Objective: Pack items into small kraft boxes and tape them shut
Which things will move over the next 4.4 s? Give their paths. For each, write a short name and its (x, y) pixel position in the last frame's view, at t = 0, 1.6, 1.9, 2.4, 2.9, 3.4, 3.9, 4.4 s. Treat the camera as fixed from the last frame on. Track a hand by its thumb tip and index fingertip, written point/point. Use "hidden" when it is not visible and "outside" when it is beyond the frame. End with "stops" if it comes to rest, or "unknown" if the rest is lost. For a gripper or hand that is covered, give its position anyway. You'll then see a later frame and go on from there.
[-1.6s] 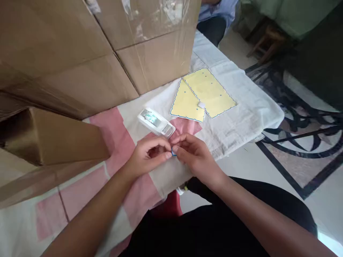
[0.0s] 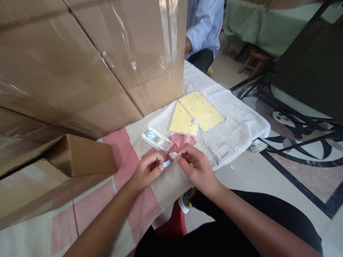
taped small kraft box: (54, 178) (54, 178) (54, 178) (65, 169) (84, 174) (61, 193) (55, 197) (52, 199)
small blue-edged label sticker: (167, 163) (169, 161) (136, 171) (86, 170) (103, 187) (102, 184) (95, 190) hidden
left hand: (166, 166)/(162, 170) (175, 151)/(161, 163) (134, 173)/(128, 170) (36, 154)/(48, 144) (50, 175)/(66, 153) (47, 182)/(59, 157) (44, 184)/(58, 159) (42, 186)/(57, 160)
right hand: (177, 157)/(178, 161) (183, 157)/(173, 162) (137, 184)/(143, 166) (105, 174)/(103, 178) (112, 190)/(113, 188) (110, 188)/(114, 186) (98, 193)/(107, 190) (95, 193)/(105, 187)

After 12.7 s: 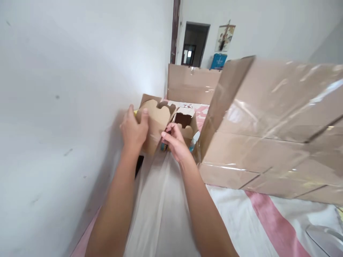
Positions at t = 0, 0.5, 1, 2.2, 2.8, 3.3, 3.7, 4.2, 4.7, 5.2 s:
small kraft box with open flaps: (154, 125) (189, 235) outside outside outside outside (260, 256) (251, 255) stops
flat yellow packet: (136, 113) (186, 154) (257, 211) outside hidden hidden hidden hidden outside outside
white tape dispenser: (327, 241) (327, 241) (327, 241) (327, 241) (327, 241) (327, 241) (327, 241) (327, 241) outside outside

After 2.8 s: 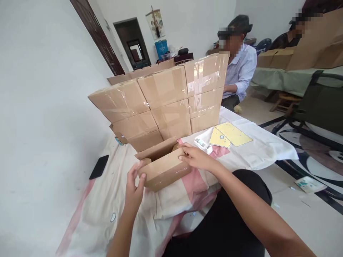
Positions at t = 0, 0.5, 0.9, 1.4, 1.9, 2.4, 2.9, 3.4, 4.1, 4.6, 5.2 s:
left hand: (143, 175)/(137, 164) (154, 173)/(152, 162) (161, 169)/(155, 158) (209, 162)/(207, 150) (207, 153)/(199, 139) (206, 153)/(195, 140) (209, 153)/(195, 141) (209, 155)/(195, 141) (207, 155)/(196, 142) stops
right hand: (179, 159)/(175, 151) (175, 160)/(171, 152) (175, 160)/(171, 148) (204, 128)/(204, 134) (198, 131)/(200, 138) (198, 131)/(201, 135) (205, 138)/(207, 139) (205, 142)/(207, 142) (206, 151)/(208, 144) (205, 152)/(208, 148) (207, 152)/(210, 150)

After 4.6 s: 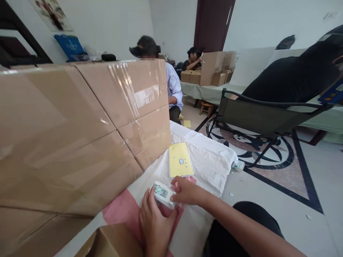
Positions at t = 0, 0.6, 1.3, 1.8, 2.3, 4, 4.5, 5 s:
left hand: (174, 202)/(152, 188) (170, 201)/(153, 188) (169, 201)/(152, 187) (169, 202)/(151, 187) (171, 202)/(152, 187) (170, 201)/(152, 187) (174, 202)/(173, 193) (173, 202)/(175, 201)
right hand: (172, 204)/(172, 188) (174, 202)/(175, 192) (174, 202)/(175, 190) (175, 204)/(178, 193) (174, 199)/(175, 188) (186, 195)/(178, 176) (203, 137)/(201, 139) (199, 133)/(197, 135)

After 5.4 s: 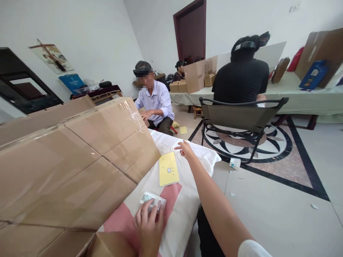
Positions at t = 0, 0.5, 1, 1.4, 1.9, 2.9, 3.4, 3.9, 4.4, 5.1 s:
left hand: (160, 205)/(159, 204) (159, 205)/(160, 204) (159, 205)/(160, 203) (160, 209)/(162, 205) (158, 208)/(160, 205) (156, 211)/(160, 208) (160, 213)/(162, 213) (161, 212)/(160, 211) (160, 207)/(147, 201) (160, 208)/(148, 200)
right hand: (177, 142)/(178, 143) (177, 141)/(177, 143) (180, 142)/(180, 144) (172, 150)/(173, 149) (157, 192)/(164, 196) (157, 206)/(164, 209) (161, 203)/(170, 206) (154, 206)/(163, 210) (154, 208)/(162, 212) (149, 210)/(159, 211)

